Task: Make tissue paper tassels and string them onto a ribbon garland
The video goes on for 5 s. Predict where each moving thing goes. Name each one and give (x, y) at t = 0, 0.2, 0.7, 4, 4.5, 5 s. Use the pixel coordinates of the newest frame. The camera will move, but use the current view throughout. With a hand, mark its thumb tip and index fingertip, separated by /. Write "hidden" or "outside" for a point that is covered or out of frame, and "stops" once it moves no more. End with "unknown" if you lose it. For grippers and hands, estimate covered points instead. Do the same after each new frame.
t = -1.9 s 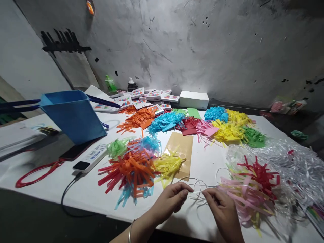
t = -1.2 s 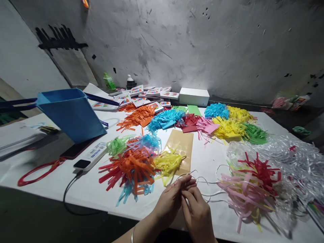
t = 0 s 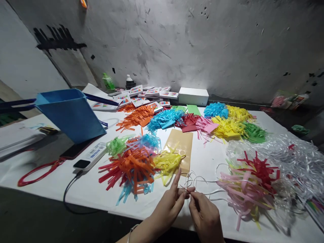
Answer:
thin white ribbon: (197, 185) (197, 186) (196, 187) hidden hidden (180, 195)
blue tissue tassel: (131, 189) (131, 189) (131, 189) (131, 189) (131, 184) (148, 198)
orange tissue tassel: (136, 163) (136, 163) (136, 163) (90, 196) (87, 205) (97, 213)
left hand: (188, 192)/(181, 168) (188, 198)/(180, 170) (184, 197)/(185, 182) (107, 166)/(112, 166) (117, 176)/(115, 182) (134, 213)/(142, 211)

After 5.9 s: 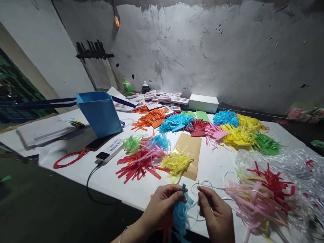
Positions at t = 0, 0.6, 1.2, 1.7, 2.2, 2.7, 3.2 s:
thin white ribbon: (205, 189) (206, 189) (204, 188) (201, 178) (193, 182) (198, 182) (197, 184)
blue tissue tassel: (181, 215) (184, 218) (180, 216) (223, 192) (226, 191) stops
orange tissue tassel: (165, 223) (163, 219) (158, 202) (161, 190) (172, 207) (173, 207) (175, 205)
left hand: (187, 194)/(189, 195) (192, 200)/(192, 205) (189, 205)/(193, 199) (158, 159)/(158, 163) (187, 190)/(186, 177) (184, 185)/(182, 188) (184, 185)/(181, 189)
right hand: (198, 195)/(194, 191) (194, 205)/(189, 203) (190, 202)/(187, 206) (238, 187)/(234, 187) (193, 184)/(188, 185) (193, 186)/(189, 185) (189, 194)/(185, 199)

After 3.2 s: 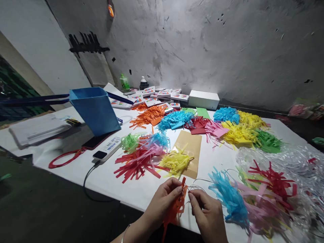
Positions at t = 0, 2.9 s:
thin white ribbon: (197, 185) (192, 193)
orange tissue tassel: (175, 208) (212, 187)
left hand: (184, 187)/(181, 190) (181, 172)/(184, 170)
right hand: (189, 196)/(186, 200) (224, 180)/(222, 178)

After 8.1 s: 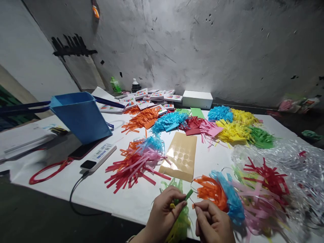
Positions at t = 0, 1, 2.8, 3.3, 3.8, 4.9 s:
thin white ribbon: hidden (190, 196) (198, 180) (200, 183) (201, 182) (203, 181)
blue tissue tassel: (230, 197) (230, 197) (266, 167) (254, 169) stops
orange tissue tassel: (212, 190) (212, 190) (276, 175) (253, 182) stops
light green tissue tassel: (178, 206) (178, 204) (281, 194) (273, 198) stops
yellow tissue tassel: (176, 228) (180, 230) (142, 193) (167, 217) (171, 218) (176, 220)
left hand: (185, 202)/(186, 201) (188, 210)/(191, 212) (138, 160)/(134, 162) (180, 188)/(180, 190) (180, 203)/(188, 187) (184, 189)/(182, 192)

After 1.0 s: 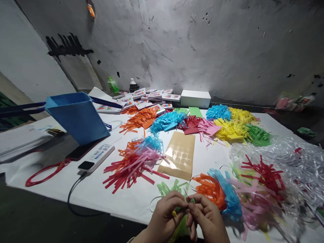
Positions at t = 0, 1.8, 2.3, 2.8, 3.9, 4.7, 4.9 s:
thin white ribbon: (188, 194) (196, 178) (198, 181) (199, 180) stops
blue tissue tassel: (228, 194) (262, 164) (251, 167) stops
orange tissue tassel: (210, 189) (272, 172) (248, 179) stops
light green tissue tassel: (176, 202) (276, 190) (269, 194) stops
yellow tissue tassel: (178, 228) (140, 192) (170, 214) (173, 216) (174, 217) (176, 218) (178, 219)
left hand: (186, 208)/(189, 210) (135, 160)/(132, 162) (178, 187)/(178, 189) (179, 201)/(186, 186) (182, 187)/(180, 191) (184, 193)/(181, 195) (185, 196)/(185, 201)
right hand: (191, 203)/(185, 201) (237, 171)/(230, 163) (181, 191)/(178, 196) (180, 195)/(176, 194) (187, 199)/(184, 206) (191, 197)/(187, 199) (192, 196)/(188, 199)

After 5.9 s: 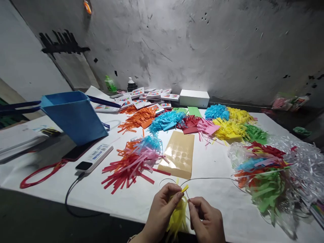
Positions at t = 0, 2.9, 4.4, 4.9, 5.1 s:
thin white ribbon: (199, 179) hidden (201, 207) (195, 221) (193, 230)
yellow tissue tassel: (177, 216) (220, 185) stops
red and pink tassel bunch: (131, 167) (134, 168) (174, 229) outside outside
pale blue tissue tassel: (151, 144) (152, 147) (178, 162) stops
left hand: (183, 193)/(181, 194) (153, 139)/(152, 136) (178, 208)/(184, 194) outside/(171, 241) outside/(158, 242)

